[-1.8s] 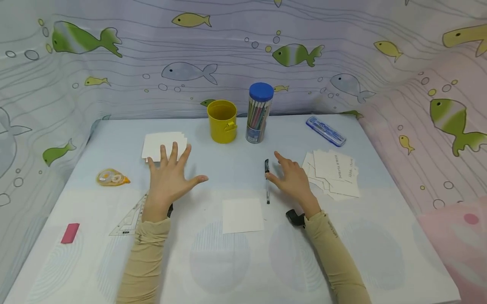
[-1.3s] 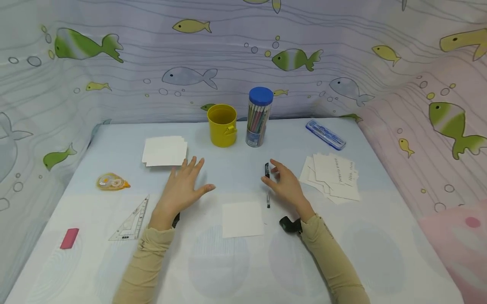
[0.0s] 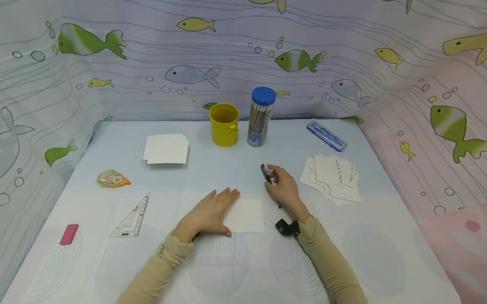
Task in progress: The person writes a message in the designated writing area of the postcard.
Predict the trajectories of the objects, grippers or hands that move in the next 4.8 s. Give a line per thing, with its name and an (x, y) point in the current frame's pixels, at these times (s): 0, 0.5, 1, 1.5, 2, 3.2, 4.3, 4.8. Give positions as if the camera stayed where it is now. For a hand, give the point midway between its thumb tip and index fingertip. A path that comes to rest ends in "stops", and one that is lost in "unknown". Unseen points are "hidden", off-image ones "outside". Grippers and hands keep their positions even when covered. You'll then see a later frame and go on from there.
clear pen with black grip: (272, 187) (274, 181) (278, 177) (271, 178) (260, 184) (256, 186) (254, 184) (297, 158)
pen cap with black clip: (264, 170) (261, 172) (266, 167) (259, 167) (242, 182) (239, 187) (237, 185) (202, 163)
white postcard: (243, 215) (244, 208) (241, 200) stops
left hand: (230, 215) (228, 207) (226, 201) (226, 199) (229, 186) (234, 187) (233, 185) (194, 160)
right hand: (263, 175) (264, 174) (269, 172) (262, 173) (249, 183) (244, 187) (245, 185) (289, 156)

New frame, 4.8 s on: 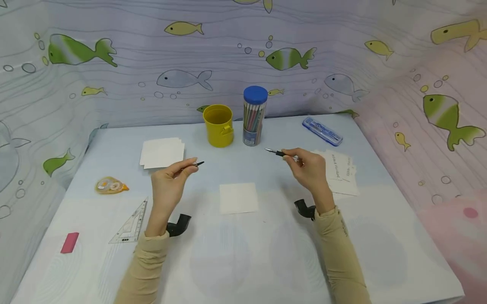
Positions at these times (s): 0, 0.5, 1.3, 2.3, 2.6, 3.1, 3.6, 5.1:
clear pen with black grip: (290, 155) (288, 159) (282, 164) (278, 172) (277, 174) (278, 174) (275, 175) (274, 177)
pen cap with black clip: (196, 165) (184, 164) (189, 177) (189, 182) (189, 185) (190, 189) hidden (190, 188)
left hand: (187, 163) (180, 163) (186, 176) (185, 184) (185, 185) (184, 182) (211, 185) unknown
right hand: (282, 154) (278, 158) (271, 162) (268, 163) (268, 164) (269, 164) (268, 163) (256, 175)

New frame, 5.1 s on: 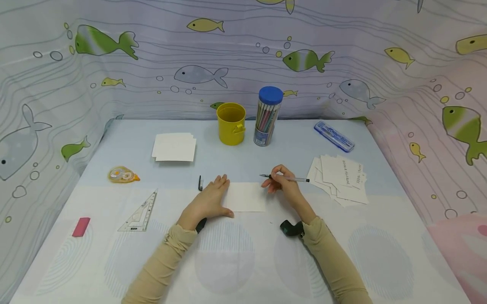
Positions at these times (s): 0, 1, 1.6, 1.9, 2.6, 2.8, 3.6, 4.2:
clear pen with black grip: (285, 178) (267, 171) (255, 166) (250, 167) (245, 170) stops
right hand: (267, 175) (244, 172) (234, 171) (232, 174) (229, 178) stops

